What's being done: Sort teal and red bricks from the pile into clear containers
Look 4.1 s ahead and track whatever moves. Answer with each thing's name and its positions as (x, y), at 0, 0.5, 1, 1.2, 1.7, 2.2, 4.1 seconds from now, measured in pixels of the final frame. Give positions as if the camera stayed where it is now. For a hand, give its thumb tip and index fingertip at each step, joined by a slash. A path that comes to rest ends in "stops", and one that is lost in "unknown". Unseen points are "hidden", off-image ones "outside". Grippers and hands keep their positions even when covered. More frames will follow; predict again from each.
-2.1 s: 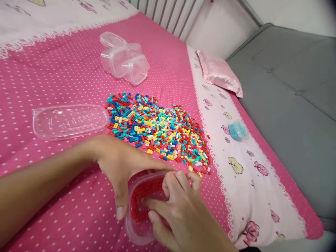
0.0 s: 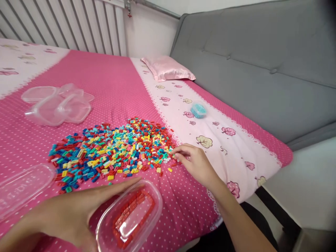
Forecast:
small red bricks: (172, 156) (175, 162) (174, 166) (173, 167) (164, 173) hidden hidden
right hand: (176, 155)/(170, 155) (180, 162)/(174, 162) (175, 168)/(169, 170) (176, 167)/(169, 169) (162, 172)/(161, 172) (133, 231)/(127, 240) (130, 229)/(130, 239)

